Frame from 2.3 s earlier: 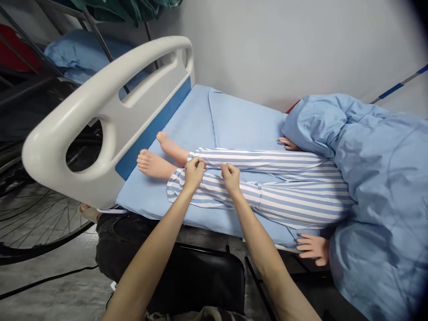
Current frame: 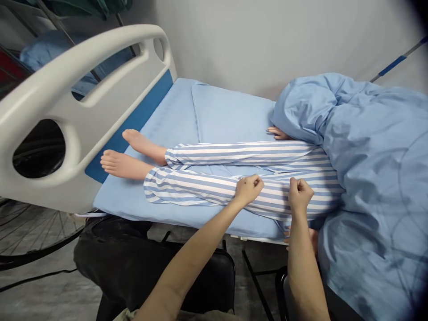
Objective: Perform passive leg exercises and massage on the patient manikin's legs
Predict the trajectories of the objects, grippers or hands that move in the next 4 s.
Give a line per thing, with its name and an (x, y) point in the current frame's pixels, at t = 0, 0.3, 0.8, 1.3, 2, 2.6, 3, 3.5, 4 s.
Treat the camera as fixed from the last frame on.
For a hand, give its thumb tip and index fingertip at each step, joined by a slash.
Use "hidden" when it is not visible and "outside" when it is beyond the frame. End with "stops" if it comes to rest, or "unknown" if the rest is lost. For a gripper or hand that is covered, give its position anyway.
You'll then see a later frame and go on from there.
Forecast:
left hand: (260, 182)/(260, 188) (229, 163)/(229, 167) (184, 167)/(185, 170) (182, 156)/(184, 160) (210, 160)/(204, 169) (234, 174)/(226, 181) (237, 176)/(231, 181) (257, 181)/(253, 185) (257, 182)/(253, 186)
right hand: (292, 179)/(296, 193) (292, 180)/(295, 193) (229, 163)/(237, 175) (187, 156)/(191, 166) (216, 155)/(220, 167) (239, 170)/(242, 182) (282, 178)/(285, 190) (284, 176)/(290, 189) (313, 184)/(315, 194)

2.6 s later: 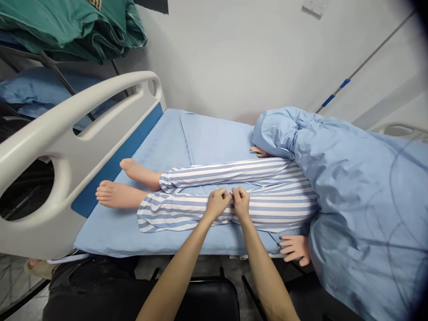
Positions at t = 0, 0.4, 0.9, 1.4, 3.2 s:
left hand: (229, 193)/(223, 200) (232, 194)/(227, 200) (250, 197)/(246, 201) (249, 197)/(247, 202) (159, 185)/(161, 187)
right hand: (233, 189)/(237, 199) (270, 192)/(275, 202) (272, 190)/(278, 200) (295, 194)/(298, 202) (162, 189)/(164, 183)

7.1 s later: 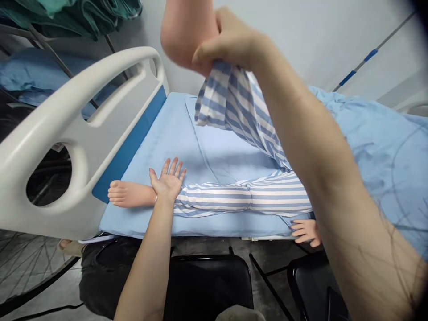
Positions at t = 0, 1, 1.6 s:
manikin's right leg in striped pajamas: (251, 111) (229, 157) (255, 136)
right hand: (198, 60)/(195, 54) (170, 169)/(172, 158) (172, 127)/(167, 111)

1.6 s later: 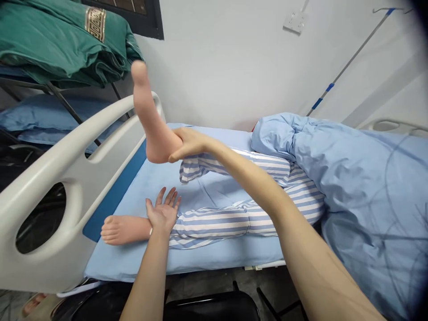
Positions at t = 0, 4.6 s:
manikin's right leg in striped pajamas: (244, 162) (205, 203)
left hand: (146, 199)/(165, 190) (85, 311)/(86, 298)

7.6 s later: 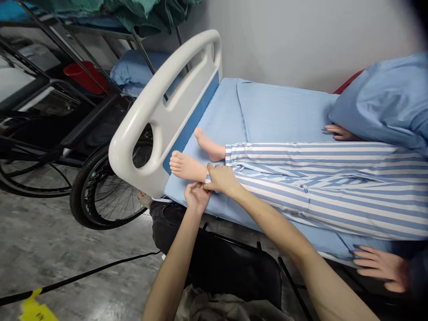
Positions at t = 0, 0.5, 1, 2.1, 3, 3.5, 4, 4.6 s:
manikin's left leg in striped pajamas: (284, 193) (347, 188) (314, 162) (294, 196) (312, 181) (283, 191) stops
left hand: (197, 182)/(200, 178) (151, 115)/(210, 99) (159, 109)/(218, 80) (193, 182)/(198, 178) (178, 127)/(211, 119) (204, 182)/(205, 177) (210, 180)/(207, 172) (211, 186)/(206, 176)

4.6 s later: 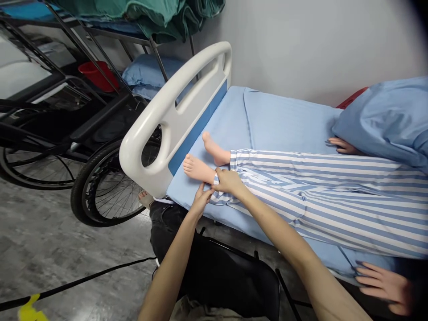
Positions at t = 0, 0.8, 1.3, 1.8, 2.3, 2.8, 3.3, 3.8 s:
manikin's right leg in striped pajamas: (294, 165) (294, 165) (300, 163) (305, 163) (308, 161) (299, 160) (300, 161) (307, 152)
left hand: (215, 189)/(210, 180) (231, 193)/(234, 184) (235, 164)/(233, 160) (233, 165)/(230, 158) (237, 165)/(241, 155) (239, 162)/(240, 155) (236, 158)/(234, 153) (245, 144)/(235, 137)
right hand: (213, 186)/(218, 174) (219, 140)/(218, 141) (234, 149)/(236, 152) (235, 154)/(236, 156) (264, 149)/(262, 152) (292, 173)/(288, 176) (299, 174)/(296, 178) (345, 160)/(326, 153)

